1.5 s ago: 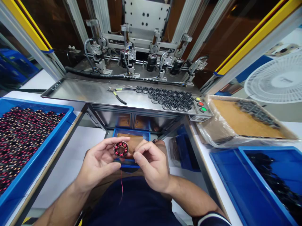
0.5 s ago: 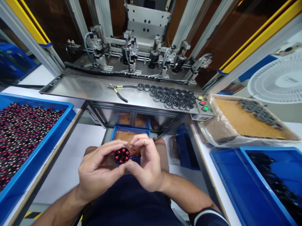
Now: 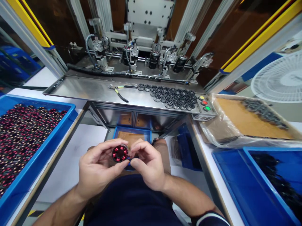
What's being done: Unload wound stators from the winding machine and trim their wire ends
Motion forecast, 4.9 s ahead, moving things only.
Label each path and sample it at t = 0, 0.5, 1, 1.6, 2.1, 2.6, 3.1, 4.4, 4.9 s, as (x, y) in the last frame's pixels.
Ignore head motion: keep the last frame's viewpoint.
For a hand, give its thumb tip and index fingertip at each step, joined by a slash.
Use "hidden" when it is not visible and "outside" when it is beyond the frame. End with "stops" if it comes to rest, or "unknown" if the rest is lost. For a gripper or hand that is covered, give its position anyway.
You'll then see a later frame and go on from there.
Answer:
stator wound with red wire: (120, 154) (122, 155) (120, 156) (119, 156) (122, 165) (124, 160) (123, 155) (122, 158) (121, 157)
left hand: (127, 159)/(122, 144) (127, 163)/(124, 145) (126, 161)/(124, 145) (125, 161)/(122, 145) (127, 175)/(128, 152) (130, 172)/(126, 149) (129, 164)/(118, 143) (117, 166)/(123, 148) (126, 168)/(116, 149)
right hand: (132, 161)/(133, 153) (132, 158)/(132, 158) (134, 158)/(133, 158) (131, 167)/(128, 166) (126, 184)/(122, 167) (135, 173)/(133, 169) (134, 156)/(132, 160) (131, 159)/(129, 159) (131, 149)/(132, 157)

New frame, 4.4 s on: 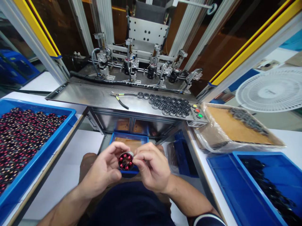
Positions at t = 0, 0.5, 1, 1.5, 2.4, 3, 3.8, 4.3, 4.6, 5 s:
stator wound with red wire: (126, 161) (125, 160) (125, 159) (124, 161) (128, 162) (125, 157) (128, 162) (127, 164) (128, 153) (131, 160)
left hand: (122, 168)/(126, 151) (129, 171)/(121, 153) (127, 169)/(120, 151) (124, 174)/(120, 161) (125, 166)/(130, 159) (126, 166)/(125, 155) (126, 163)/(135, 158) (119, 146)/(137, 164) (129, 165)/(133, 147) (124, 146)/(143, 166)
right hand: (136, 161)/(134, 162) (135, 152)/(135, 160) (131, 150)/(132, 159) (134, 154)/(133, 159) (134, 172)/(137, 152) (137, 158)/(134, 160) (140, 161)/(137, 162) (140, 163)/(136, 164) (145, 152)/(142, 157) (145, 159)/(141, 161)

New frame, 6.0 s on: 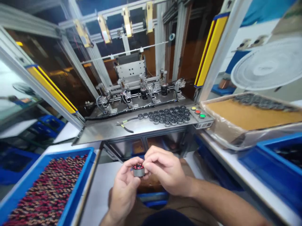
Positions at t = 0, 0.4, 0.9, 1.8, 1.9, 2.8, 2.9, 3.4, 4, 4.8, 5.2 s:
stator wound with red wire: (138, 169) (135, 164) (139, 170) (141, 172) (141, 172) (141, 175) (141, 175) (138, 174) (137, 176) (114, 189) (101, 192)
left hand: (142, 175)/(139, 160) (138, 171)/(132, 161) (141, 180)/(137, 165) (142, 177)/(140, 163) (141, 176)/(141, 163) (141, 184)/(140, 169) (141, 184)/(140, 169) (142, 182)/(137, 165) (140, 183)/(136, 168) (118, 194)/(113, 180) (104, 198)/(98, 185)
right hand: (147, 162)/(146, 171) (142, 173)/(145, 180) (150, 168)/(137, 179) (147, 182)/(148, 170) (146, 176)/(146, 173) (146, 192)/(148, 178) (146, 182)/(147, 180) (153, 185)/(146, 177) (155, 176)/(152, 174) (131, 163)/(130, 161) (124, 132)/(125, 120)

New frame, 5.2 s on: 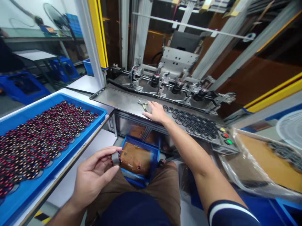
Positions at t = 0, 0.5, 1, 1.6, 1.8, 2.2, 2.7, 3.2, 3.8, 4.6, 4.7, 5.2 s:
stator wound with red wire: (116, 158) (115, 156) (137, 154) (147, 159) (147, 159) (146, 159) (147, 161) (147, 165) (147, 169) (147, 166) stops
green and black wire cutters: (144, 106) (149, 104) (156, 191) (158, 186) (158, 185) (157, 184) (157, 187) (159, 185) (157, 185) (173, 195) (172, 197) (168, 195)
left hand: (117, 164)/(115, 150) (117, 162)/(116, 148) (138, 159)/(137, 144) (147, 165)/(148, 150) (147, 165)/(148, 149) (145, 164)/(146, 149) (143, 163)/(148, 156) (143, 167)/(150, 161) (143, 173)/(149, 166) (141, 170)/(152, 163) (140, 169)/(153, 164) (140, 173)/(152, 161)
right hand: (143, 113)/(148, 102) (151, 107)/(149, 106) (152, 208)/(152, 177) (156, 198)/(155, 169) (157, 197)/(154, 169) (158, 196)/(153, 169) (158, 201)/(154, 168) (160, 198)/(155, 170) (159, 198)/(155, 169) (178, 221)/(167, 179) (179, 225)/(167, 181) (175, 225)/(163, 179)

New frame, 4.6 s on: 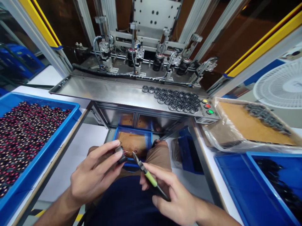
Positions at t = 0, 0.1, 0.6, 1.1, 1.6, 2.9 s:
stator wound with red wire: (121, 154) (120, 154) (119, 155) (119, 155) (120, 154) (42, 184)
green and black wire cutters: (149, 176) (148, 179) (144, 177) (143, 176) (147, 167) (113, 85)
left hand: (117, 160)/(123, 152) (115, 159)/(123, 152) (115, 163)/(115, 151) (115, 164)/(114, 152) (116, 161)/(116, 147) (48, 189)/(35, 163)
right hand: (156, 198)/(141, 163) (156, 202)/(139, 166) (153, 202)/(136, 165) (151, 199)/(133, 164) (148, 188)/(136, 158) (116, 93)/(112, 81)

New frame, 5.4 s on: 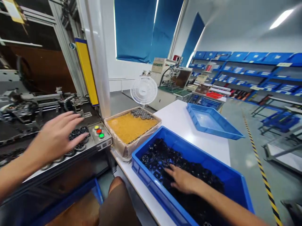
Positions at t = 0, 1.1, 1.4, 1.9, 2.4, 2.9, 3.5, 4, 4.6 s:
bare gray stator core: hidden (138, 138) (136, 169) (147, 205) (145, 207) (143, 206) (138, 214) (131, 187) (124, 202)
black plastic insulator cap: hidden hidden (160, 174) (155, 209) (152, 209) (150, 208) (146, 217) (133, 192) (128, 202)
right hand: (174, 179)/(166, 167) (167, 176)/(162, 174) (165, 173)/(159, 171) (158, 208)/(154, 201) (154, 217)/(152, 204) (151, 220)/(150, 201) outside/(147, 209) (159, 160)/(160, 157) (159, 160)/(156, 158)

